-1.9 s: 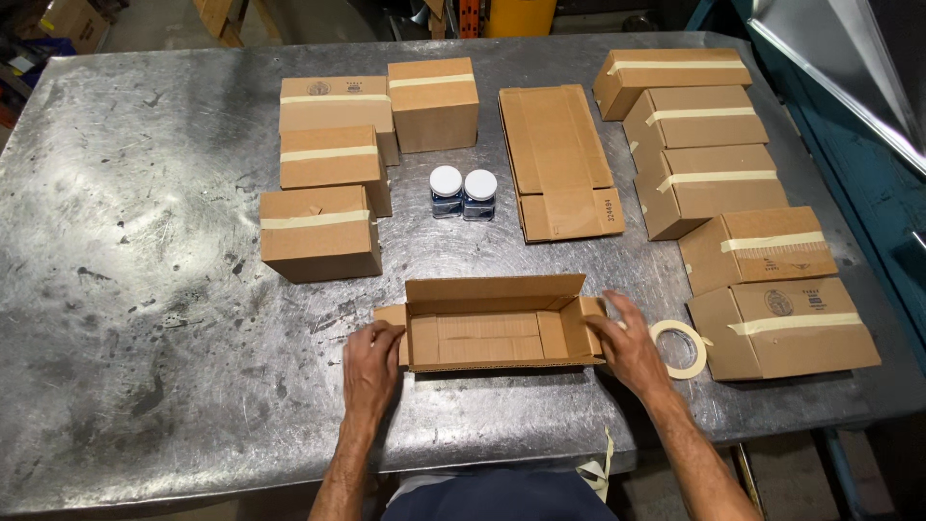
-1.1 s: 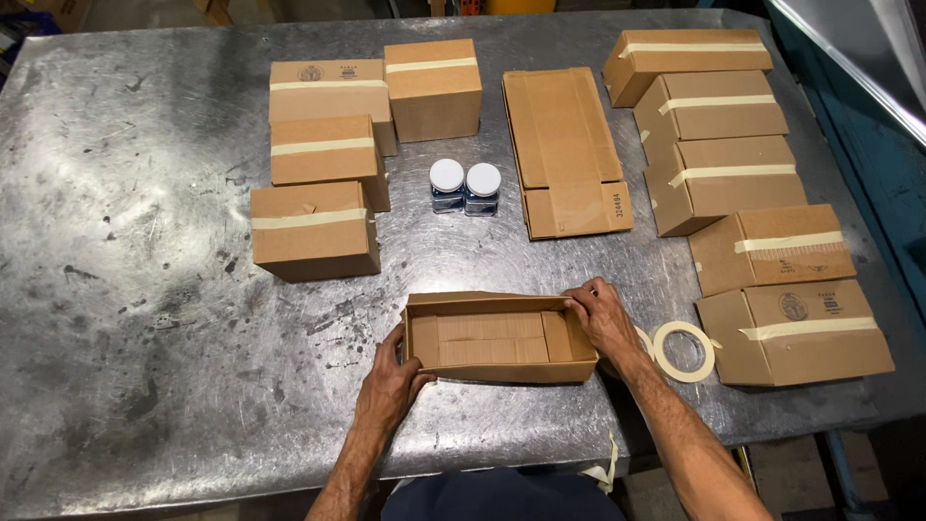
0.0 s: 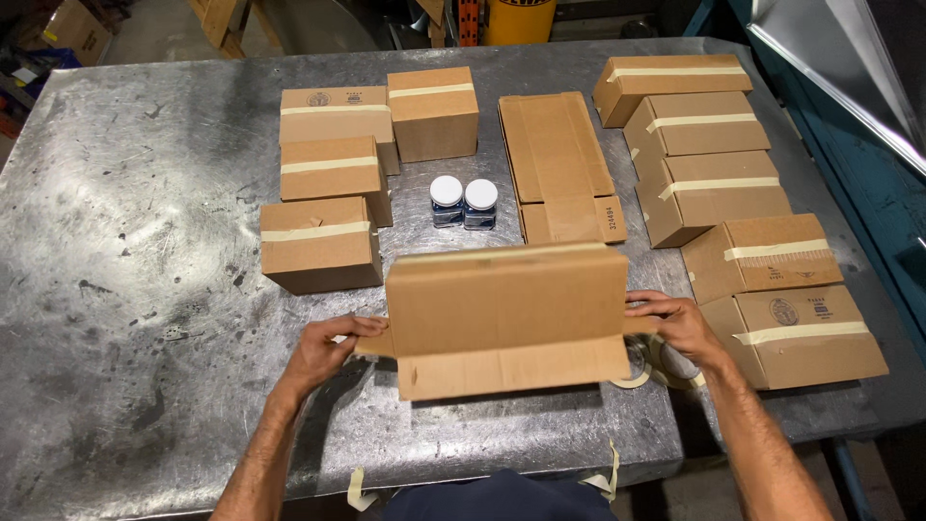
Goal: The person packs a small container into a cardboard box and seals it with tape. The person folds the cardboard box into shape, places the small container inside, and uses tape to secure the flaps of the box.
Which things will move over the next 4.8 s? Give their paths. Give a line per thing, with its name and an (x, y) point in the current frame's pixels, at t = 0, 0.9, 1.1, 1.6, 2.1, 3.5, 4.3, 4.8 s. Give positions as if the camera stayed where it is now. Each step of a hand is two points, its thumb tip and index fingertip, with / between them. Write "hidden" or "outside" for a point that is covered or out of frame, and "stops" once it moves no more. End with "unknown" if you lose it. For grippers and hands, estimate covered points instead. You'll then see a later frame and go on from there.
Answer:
long brown cardboard box: (506, 318) (486, 355) stops
strip of masking tape: (503, 253) (486, 345) (481, 357) (477, 346) (473, 343) (483, 344) stops
left hand: (364, 338)/(381, 334) (378, 325)/(382, 310) (414, 339)/(413, 329) (415, 327)/(415, 322) (470, 389)/(467, 363) (462, 419)/(471, 377) (459, 426)/(471, 378) (458, 426)/(470, 378)
right hand: (634, 327)/(625, 313) (578, 300)/(577, 287) (544, 323)/(546, 312) (538, 311)/(541, 303) (549, 308)/(554, 301) (570, 346)/(576, 322) (570, 342)/(576, 325) (521, 406)/(516, 379)

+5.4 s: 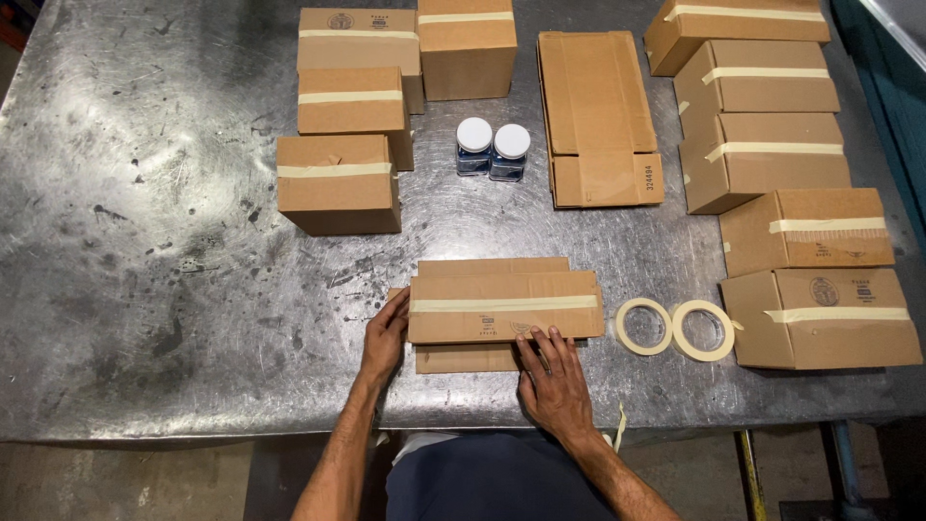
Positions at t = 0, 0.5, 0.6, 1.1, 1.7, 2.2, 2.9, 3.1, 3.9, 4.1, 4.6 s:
left hand: (404, 318)/(408, 288) (408, 317)/(409, 300) (407, 313)/(410, 298) (410, 306)/(414, 312) (410, 305)/(412, 307) (404, 313)/(405, 309) (403, 316)/(408, 313) (403, 317)/(405, 307) (412, 305)/(412, 297) stops

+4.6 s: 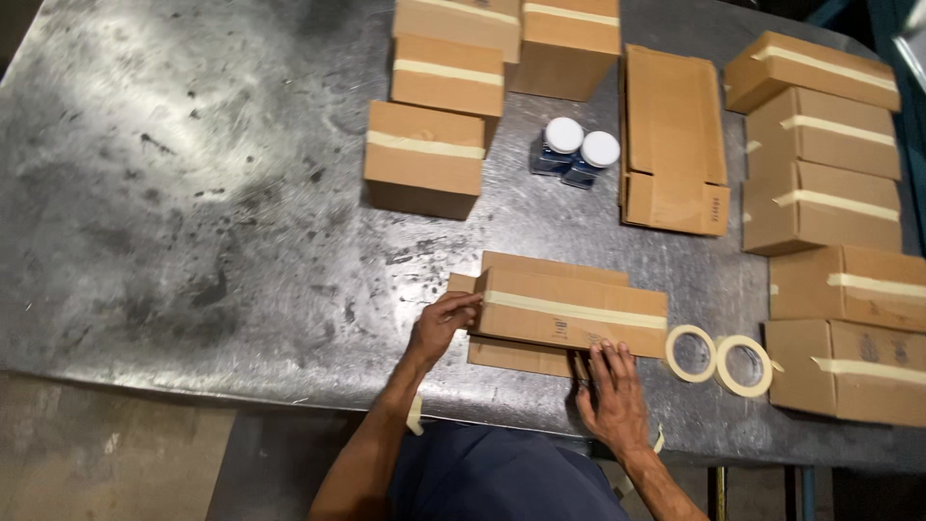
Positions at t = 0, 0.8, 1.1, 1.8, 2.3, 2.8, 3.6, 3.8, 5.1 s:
long brown cardboard box: (564, 316) (560, 313) (560, 314) (567, 321) (581, 324) (591, 329) (583, 328) stops
strip of masking tape: (573, 310) (563, 308) (567, 308) (594, 317) (602, 319) (680, 245) (718, 235) (714, 235) (662, 238)
left hand: (473, 312)/(479, 296) (468, 285)/(470, 283) (464, 291)/(476, 275) (483, 297)/(477, 292) (523, 248)/(533, 241) (646, 132)/(647, 130) (751, 132)/(741, 123) (744, 134)/(734, 125) (617, 130)/(613, 137)

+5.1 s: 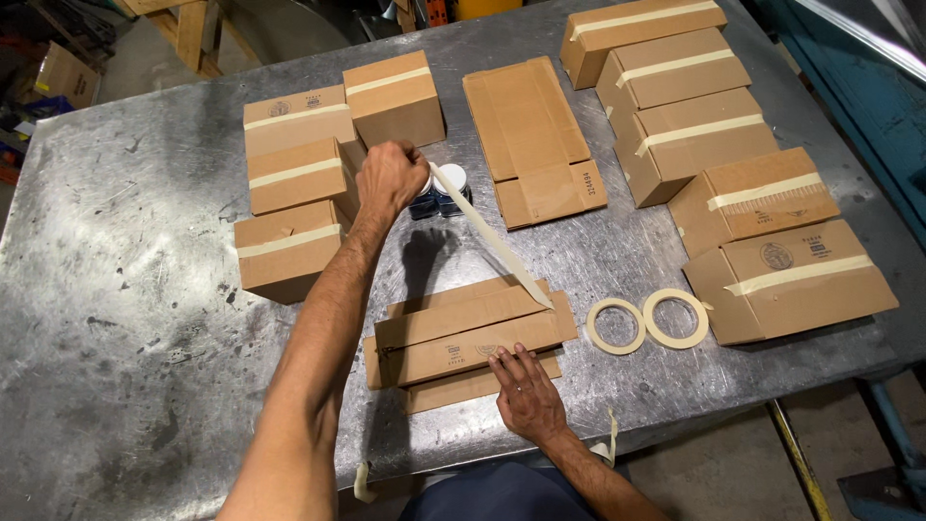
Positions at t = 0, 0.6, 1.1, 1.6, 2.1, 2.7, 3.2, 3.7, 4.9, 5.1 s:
strip of masking tape: (491, 236) (501, 224) (518, 205) (442, 151) (382, 175) (300, 307) (272, 446) (329, 488) (380, 477) (380, 477)
left hand: (412, 164)/(418, 169) (443, 140)/(440, 146) (475, 115)/(479, 122) (385, 85)/(388, 88) (330, 182)/(338, 168) (207, 334)/(212, 335) (237, 443)/(245, 435) (309, 478)/(316, 458) (396, 390)/(367, 346) (405, 377)/(395, 353)
right hand: (509, 385)/(492, 360) (502, 382)/(488, 352) (502, 383)/(488, 350) (502, 381)/(488, 349) (499, 381)/(485, 350) (498, 383)/(484, 350) (497, 384)/(481, 352) (497, 383)/(481, 350) (491, 356)/(488, 321) (526, 344)/(525, 317)

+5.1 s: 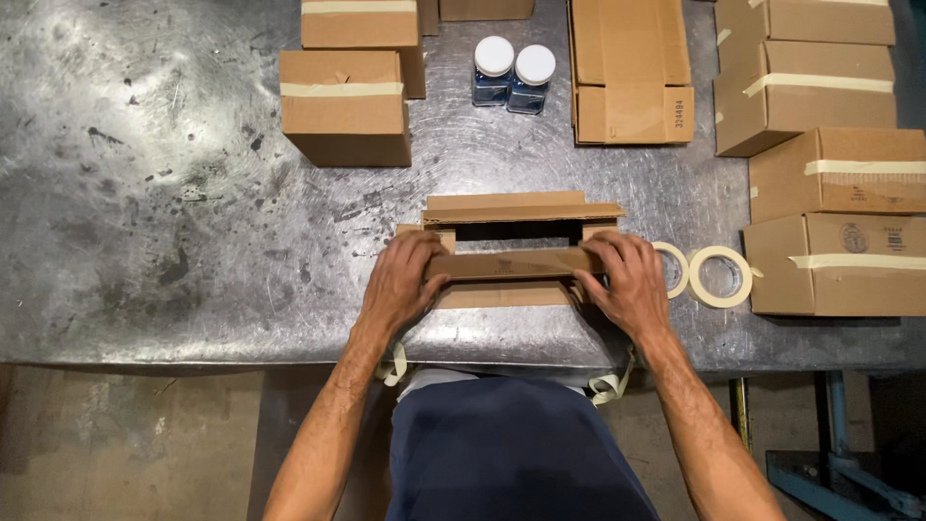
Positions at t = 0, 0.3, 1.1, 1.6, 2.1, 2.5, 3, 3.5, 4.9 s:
long brown cardboard box: (515, 249) (517, 246) (516, 234) (518, 236) (522, 240) (519, 241) (529, 228) (503, 239) (499, 245)
left hand: (446, 276)/(442, 249) (439, 302)/(445, 302) (415, 242)/(412, 227) (404, 245)/(397, 185) (433, 211)/(438, 210) (443, 216)/(426, 204) (412, 243)/(417, 247) (413, 287)/(432, 271) (485, 243)/(454, 202)
right hand: (577, 272)/(587, 245) (577, 308)/(589, 282) (622, 227)/(626, 222) (617, 225)/(650, 188) (621, 176)/(618, 188) (617, 198)/(637, 191) (668, 218)/(664, 214) (610, 287)/(608, 267) (543, 229)/(565, 195)

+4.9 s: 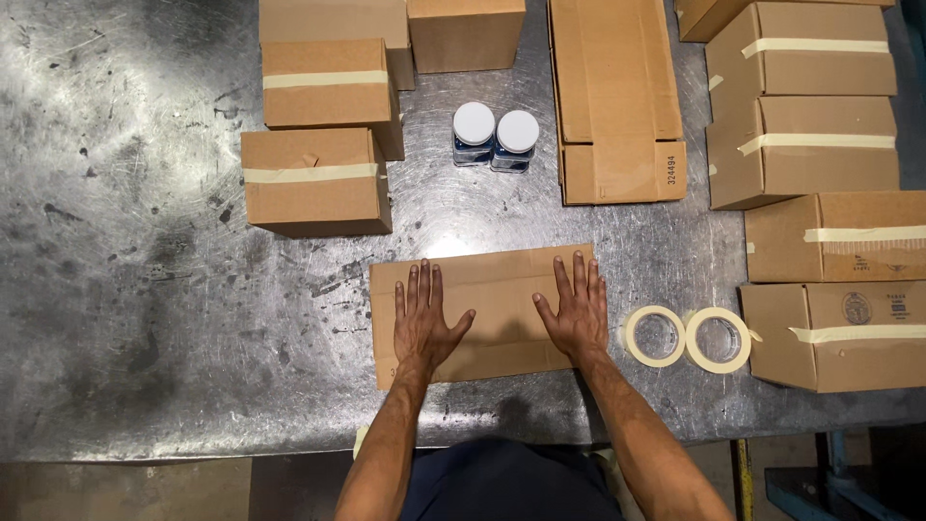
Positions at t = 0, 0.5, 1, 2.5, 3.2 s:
long brown cardboard box: (489, 314) (489, 316) (486, 315) (642, 70) (622, 91)
left hand: (473, 313)/(439, 268) (470, 315)/(449, 280) (417, 348)/(364, 317) (599, 157)/(582, 145) (597, 182)/(585, 150)
right hand: (534, 297)/(556, 259) (541, 310)/(564, 278) (536, 306)/(581, 262) (683, 170)/(696, 164) (638, 181)/(650, 157)

